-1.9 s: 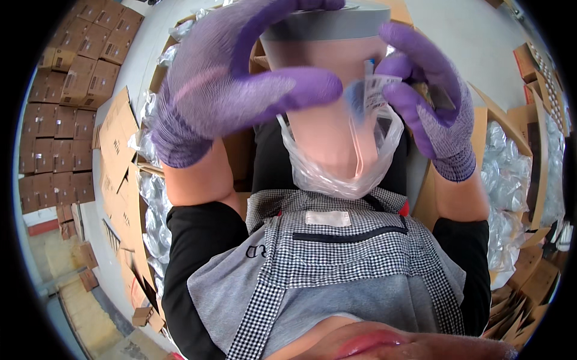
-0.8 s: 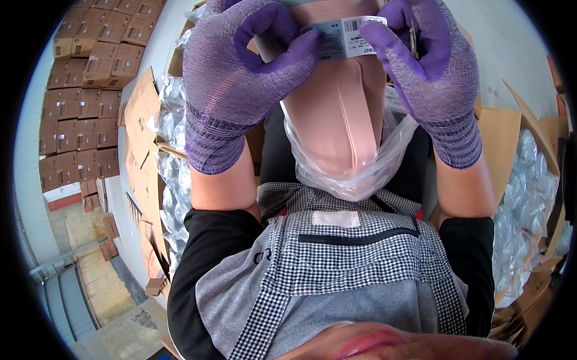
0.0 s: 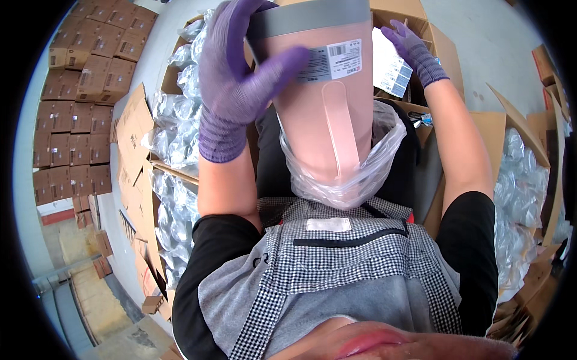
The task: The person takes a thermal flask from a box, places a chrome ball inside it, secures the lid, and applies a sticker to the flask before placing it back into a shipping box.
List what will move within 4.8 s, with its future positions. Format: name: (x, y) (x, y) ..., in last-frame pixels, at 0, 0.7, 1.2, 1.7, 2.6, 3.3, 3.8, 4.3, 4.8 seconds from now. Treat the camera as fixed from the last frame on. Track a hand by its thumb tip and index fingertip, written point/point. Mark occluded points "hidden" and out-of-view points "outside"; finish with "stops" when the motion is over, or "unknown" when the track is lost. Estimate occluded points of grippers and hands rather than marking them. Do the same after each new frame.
pink thermal flask with grey base: (323, 90) (293, 197) (273, 245) (255, 318) (382, 185) (167, 95) (166, 82) (166, 97) (170, 82)
clear plastic bag: (341, 186) (326, 192) (343, 196) (292, 273) (388, 167) (177, 100) (162, 79) (163, 99) (168, 80)
white and grey barcode label: (329, 61) (303, 191) (265, 257) (276, 332) hidden hidden hidden hidden hidden
left hand: (304, 58)/(280, 2) (263, 148)/(282, 104) (208, 255)/(219, 201) (101, 241)/(197, 302) (322, 205)/(328, 196) (178, 105)/(171, 101) (190, 97)/(185, 89) (181, 98)/(181, 99) (188, 94)/(187, 87)
right hand: (380, 28)/(389, 18) (350, 233)/(354, 209) (404, 179)/(402, 159) outside/(253, 300) (480, 217)/(500, 202) (154, 38)/(150, 33) (328, 101)/(323, 90) (346, 111)/(343, 105) (345, 127)/(342, 124)

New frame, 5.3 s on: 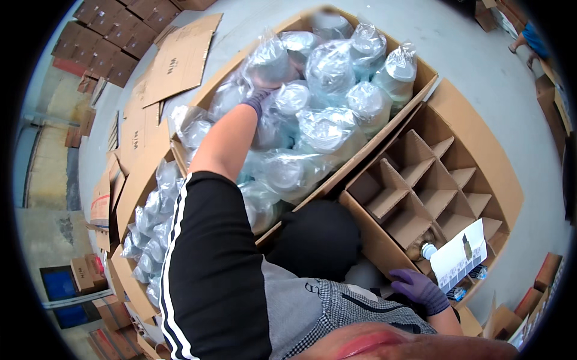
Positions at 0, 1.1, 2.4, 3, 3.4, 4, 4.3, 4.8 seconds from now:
pink thermal flask body: hidden hidden (464, 340) outside (389, 296) (386, 343) outside outside
clear plastic bag: hidden hidden hidden outside (358, 344) outside stops
round grey screw lid: hidden hidden hidden outside (445, 287) (425, 346) outside outside
black oval quality sticker: hidden hidden hidden hidden (385, 320) outside outside outside
left hand: (278, 85)/(277, 85) (328, 59)/(326, 51) (502, 238)/(521, 206) outside/(478, 349) outside/(456, 353) (443, 330)/(445, 316) outside outside

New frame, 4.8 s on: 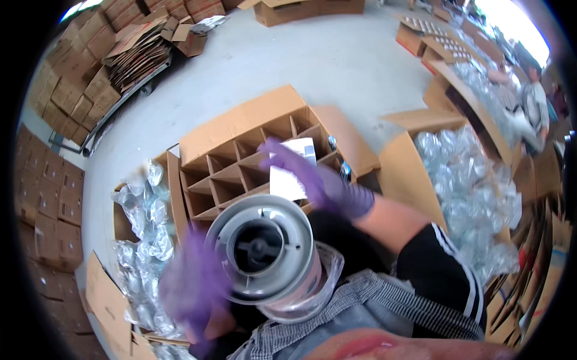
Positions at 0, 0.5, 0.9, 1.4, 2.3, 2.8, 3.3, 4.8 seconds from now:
round grey screw lid: (259, 247) (239, 184) (215, 149) (238, 143) (239, 139) (299, 162) (316, 172) hidden
shiny chrome flask liner: (278, 205) (278, 205) (278, 205) (278, 205) (278, 205) (257, 191) (216, 165) (315, 241)
left hand: (225, 293)/(239, 274) (185, 211)/(218, 167) (175, 161)/(214, 128) (254, 172)/(232, 128) (260, 162)/(235, 130) (276, 212)/(269, 202) (159, 162)/(154, 143) (302, 289)/(285, 183)
right hand: (309, 213)/(266, 157) (271, 131)/(234, 142) (228, 162)/(198, 132) (248, 152)/(234, 127) (230, 145)/(219, 127) (294, 173)/(291, 151) (313, 183)/(310, 158) (346, 238)/(344, 200)

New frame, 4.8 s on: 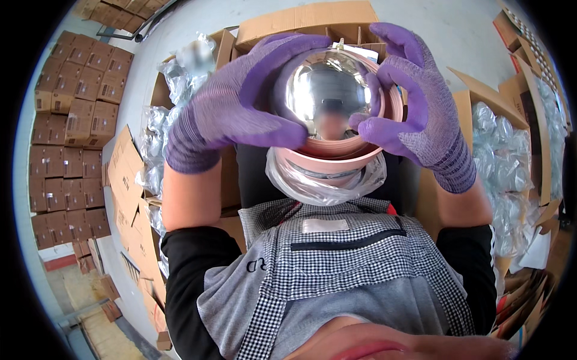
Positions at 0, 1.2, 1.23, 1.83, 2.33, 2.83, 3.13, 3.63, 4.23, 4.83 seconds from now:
pink thermal flask body: (329, 148) (282, 125) (283, 124) (295, 145) (297, 133) (291, 133) (301, 123) (298, 130) (321, 134) (325, 134)
round grey screw lid: hidden (362, 81) (359, 70) (273, 47) (282, 80) (276, 81) (297, 69) (291, 72) (319, 63) (345, 55)
shiny chrome flask liner: (326, 93) (273, 87) (275, 87) (287, 103) hidden hidden hidden hidden hidden hidden
black oval quality sticker: hidden (284, 141) (287, 142) (304, 161) (296, 144) (288, 135) (299, 125) (297, 129) (330, 117) (331, 123)
left hand: (294, 140)/(318, 42) (265, 113)/(285, 67) (265, 111)/(287, 64) (130, 64)/(202, 26) (238, 124)/(263, 65) (230, 63)/(265, 57) (232, 39)/(263, 36) (219, 41)/(271, 49) (357, 51)/(330, 52) (337, 59)/(337, 63)
right hand: (363, 120)/(373, 81) (358, 77)/(358, 58) (355, 69)/(357, 51) outside (314, 37)/(290, 38) (312, 52)/(288, 53) (330, 26)/(301, 30) (321, 17)/(306, 47) (317, 50)/(297, 48) (335, 40)/(297, 34)

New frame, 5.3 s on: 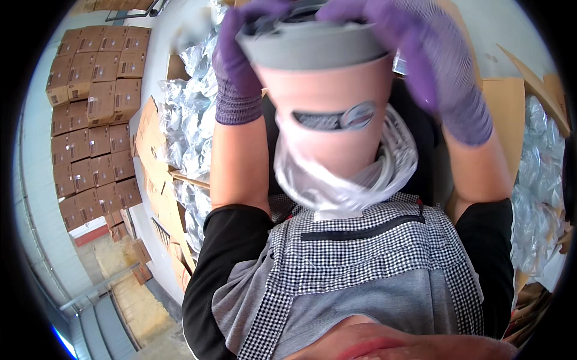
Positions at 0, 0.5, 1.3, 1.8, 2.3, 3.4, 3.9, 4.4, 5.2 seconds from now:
pink thermal flask body: (331, 117) (334, 112) (314, 138) (316, 130) (321, 128) (299, 196) (322, 179) (299, 141) (305, 157)
clear plastic bag: (343, 187) (337, 186) (330, 178) (327, 169) (331, 163) (296, 213) (345, 212) (312, 195) (308, 216)
round grey screw lid: (316, 38) (332, 27) (277, 56) (299, 51) (321, 55) (306, 146) (292, 100) (278, 70) (304, 91)
small metal scraper blade: hidden hidden hidden hidden hidden hidden hidden (398, 28) (391, 137)
black oval quality sticker: (334, 118) (334, 112) (305, 131) (302, 125) (302, 128) hidden hidden (285, 160) (300, 165)
left hand: (215, 16)/outside outside (234, 2)/(307, 2) (231, 35)/(291, 36) (271, 66)/(292, 47) (263, 51)/(293, 27) (275, 207)/(277, 98) (208, 126)/(256, 56) (273, 100)/(293, 52)
right hand: (383, 10)/(343, 7) outside (295, 53)/(298, 40) (341, 25)/(332, 23) (361, 29)/(339, 31) (313, 152)/(312, 117) (392, 31)/(397, 27) (414, 44)/(397, 38) (385, 146)/(388, 122)

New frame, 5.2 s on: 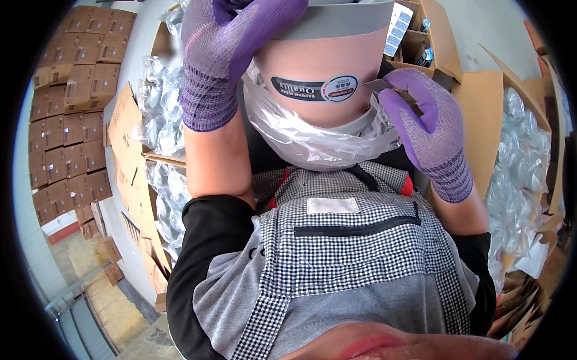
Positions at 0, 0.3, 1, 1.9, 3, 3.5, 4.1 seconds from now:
pink thermal flask body: (320, 81) (315, 80) (318, 83) (319, 101) (310, 89) (300, 100) (302, 99)
clear plastic bag: (320, 147) (311, 150) (322, 149) (314, 156) (304, 140) (295, 146) (300, 142)
round grey screw lid: (329, 16) (321, 18) (319, 8) (328, 21) outside outside outside
small metal scraper blade: (388, 89) (383, 93) hidden hidden (406, 72) stops
black oval quality sticker: (315, 89) (311, 90) (431, 22) hidden hidden hidden hidden
left hand: (316, 3)/outside (295, 2)/outside (277, 13)/(295, 3) outside outside (321, 3)/(267, 4) (333, 12)/outside
right hand: (383, 96)/(383, 78) (363, 101)/(373, 81) (454, 29)/(453, 42) (420, 45)/(397, 32) (334, 73)/(359, 61) (347, 66)/(362, 65) (351, 63)/(371, 62)

